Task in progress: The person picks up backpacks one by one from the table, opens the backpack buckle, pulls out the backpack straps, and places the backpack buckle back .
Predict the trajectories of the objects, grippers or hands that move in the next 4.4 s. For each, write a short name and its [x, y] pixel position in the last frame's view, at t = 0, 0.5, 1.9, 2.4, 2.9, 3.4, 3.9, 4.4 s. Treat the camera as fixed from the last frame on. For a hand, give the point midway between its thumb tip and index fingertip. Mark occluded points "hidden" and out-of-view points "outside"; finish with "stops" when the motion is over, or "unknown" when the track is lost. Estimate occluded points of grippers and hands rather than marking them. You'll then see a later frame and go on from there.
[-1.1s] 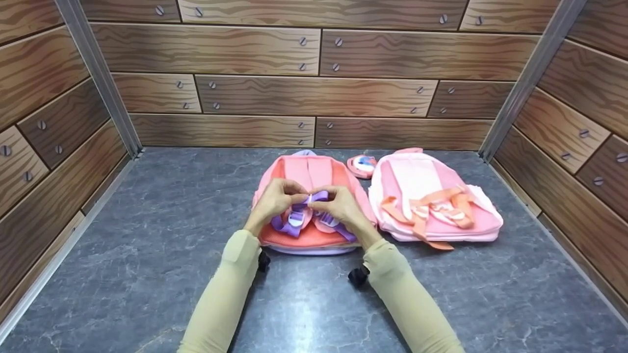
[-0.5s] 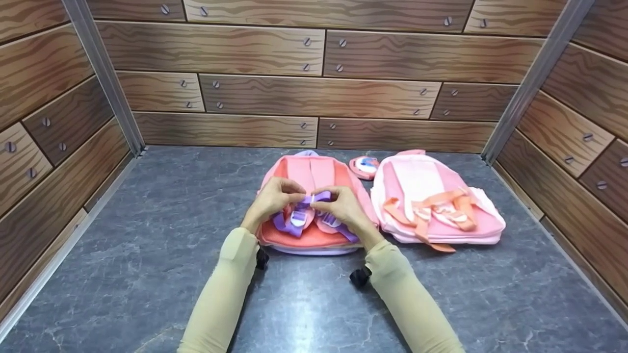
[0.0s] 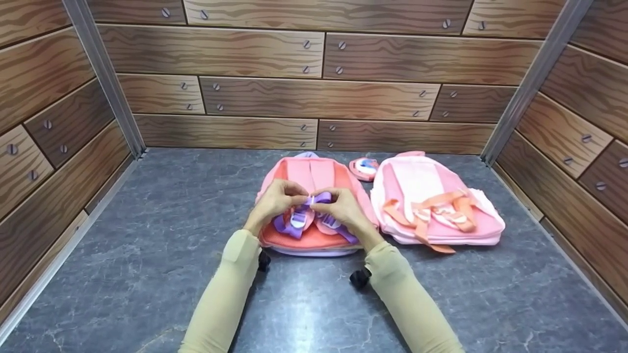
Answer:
right hand: [321, 206] [321, 205] [328, 197] [343, 190] [353, 181] [350, 179] [320, 208] [322, 205]

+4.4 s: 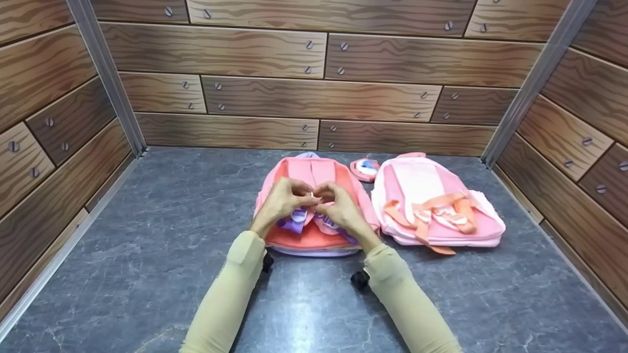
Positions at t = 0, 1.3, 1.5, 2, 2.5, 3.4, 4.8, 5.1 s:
purple backpack strap with white buckle: [313, 201] [317, 196] [319, 195] [321, 196] [322, 196] [326, 194] [334, 202] [334, 204]
right hand: [323, 205] [329, 198] [331, 198] [333, 198] [335, 197] [343, 196] [355, 203] [357, 204]

